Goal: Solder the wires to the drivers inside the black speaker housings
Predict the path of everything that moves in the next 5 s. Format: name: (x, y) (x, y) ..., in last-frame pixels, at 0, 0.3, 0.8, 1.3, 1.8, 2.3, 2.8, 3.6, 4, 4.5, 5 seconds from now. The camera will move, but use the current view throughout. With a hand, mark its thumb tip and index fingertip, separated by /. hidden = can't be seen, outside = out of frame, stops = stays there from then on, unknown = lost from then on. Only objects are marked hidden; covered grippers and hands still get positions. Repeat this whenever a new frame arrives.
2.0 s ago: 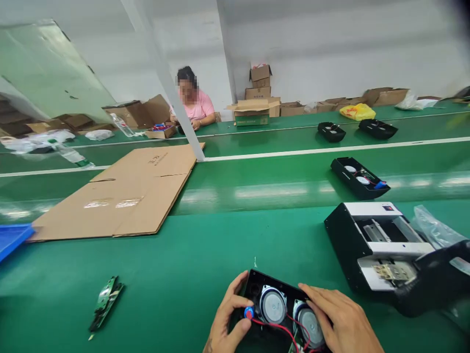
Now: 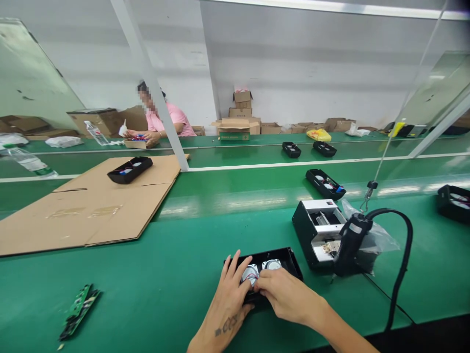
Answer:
black speaker housing with two drivers: (264, 277) (264, 278) (264, 276) (257, 262) (257, 261) stops
left hand: (242, 299)/(251, 288) (244, 296)/(252, 285) (241, 298)/(254, 284) (250, 279)/(239, 270) (249, 282)/(239, 273) (249, 280)/(239, 271) (247, 278)/(237, 270) (250, 279)/(237, 268) (249, 279)/(240, 270) stops
right hand: (266, 289)/(258, 298) (267, 299)/(255, 298) (265, 298)/(254, 296) (253, 279)/(254, 264) (254, 280)/(254, 265) (257, 280)/(255, 263) (258, 282)/(259, 265) (253, 276)/(250, 259) (254, 274)/(255, 266) (252, 278)/(251, 265) (253, 274)/(251, 267)

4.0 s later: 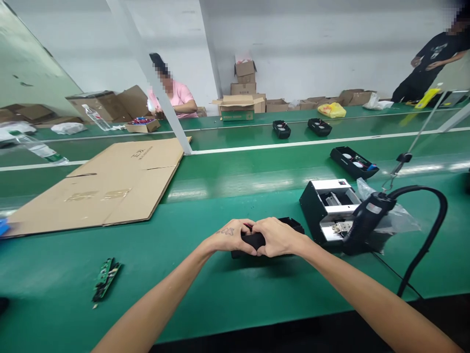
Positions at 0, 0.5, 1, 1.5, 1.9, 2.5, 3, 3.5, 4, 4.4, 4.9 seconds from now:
black speaker housing with two drivers: (264, 239) (264, 239) (265, 238) (265, 239) (266, 239) (268, 253) (269, 252) (280, 252) (273, 256) (270, 254) (276, 252)
black corded electric screwdriver: (367, 222) (367, 222) (367, 222) (367, 222) (367, 222) (366, 221) (438, 232) (383, 224) (331, 259) (302, 249) (293, 264)
left hand: (255, 256)/(245, 248) (255, 256)/(245, 248) (256, 256)/(247, 249) (258, 255)/(248, 247) (258, 256)/(251, 249) (258, 272)/(253, 271) (261, 268)/(257, 271) (272, 269)/(268, 271) (275, 273)/(276, 265) (274, 272)/(279, 261) (274, 269)/(280, 256)
right hand: (260, 252)/(260, 245) (258, 255)/(257, 244) (259, 252)/(257, 245) (257, 254)/(258, 243) (258, 253)/(257, 244) (363, 221)/(373, 209) (384, 217)/(398, 216) (353, 220)/(359, 213) (282, 262)/(289, 250) (270, 255)/(275, 246) (261, 266)/(266, 263)

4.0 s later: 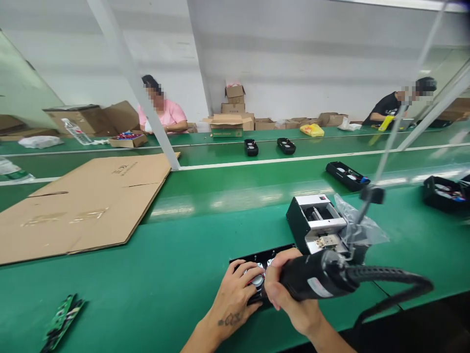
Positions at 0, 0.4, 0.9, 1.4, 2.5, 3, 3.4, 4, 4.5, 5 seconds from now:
black speaker housing with two drivers: (262, 277) (258, 275) (265, 272) (272, 264) (257, 277) (256, 276) (256, 272) (262, 275) stops
black corded electric screwdriver: (312, 277) (287, 268) (279, 285) (366, 264) (353, 271) (349, 269) (414, 257) (373, 250) (404, 235) (355, 241)
left hand: (264, 297)/(265, 287) (264, 296)/(268, 282) (262, 292)/(269, 276) (254, 284)/(250, 278) (267, 294)/(267, 292) (261, 291)/(267, 292) (261, 285)/(268, 288) (274, 288)/(273, 287) (274, 290)/(269, 284) (273, 288)/(272, 289)
right hand: (268, 283)/(274, 271) (256, 276)/(262, 267) (247, 289)/(252, 286) (342, 253)/(341, 242) (330, 261)/(331, 255) (327, 262)/(327, 254) (369, 241)/(379, 239) (339, 242)/(345, 233) (365, 224)/(376, 220) (328, 239)/(332, 234)

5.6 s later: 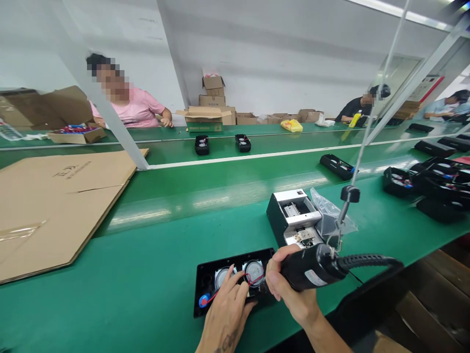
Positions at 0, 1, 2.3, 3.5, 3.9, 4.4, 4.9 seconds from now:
black corded electric screwdriver: (308, 268) hidden (325, 236) (345, 225) (341, 231) (368, 234) (345, 242)
left hand: (249, 294)/(249, 298) (249, 294)/(252, 294) (246, 294)/(248, 283) stops

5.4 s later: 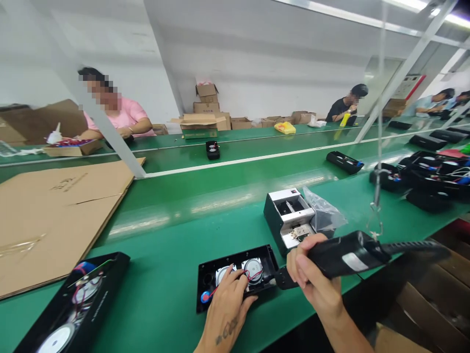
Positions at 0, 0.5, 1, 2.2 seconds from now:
black corded electric screwdriver: (334, 260) (300, 254) (297, 255) (278, 278)
right hand: (301, 255)/(304, 249) (270, 259)/(275, 252) (267, 258)/(272, 252) (248, 279)/(253, 281)

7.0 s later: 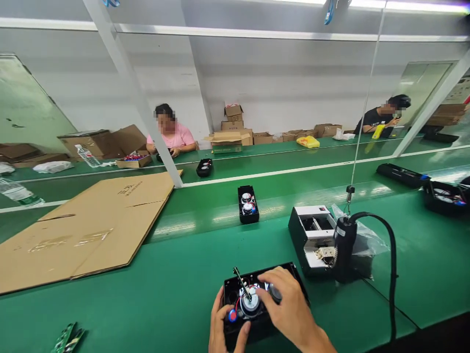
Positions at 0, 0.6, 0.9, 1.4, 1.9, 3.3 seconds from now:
black speaker housing with two drivers: (263, 302) (264, 300) (268, 302) (265, 298) (268, 283) (263, 281)
left hand: (240, 318)/(234, 309) (239, 308)/(242, 302) (238, 326)/(246, 317) (239, 322)/(252, 312) (250, 318)/(253, 308) (252, 304)/(243, 296)
right hand: (262, 289)/(258, 284) (276, 308)/(266, 319) (271, 312)/(265, 324) (273, 318)/(265, 324) (260, 313)/(254, 300) (257, 302)/(254, 289)

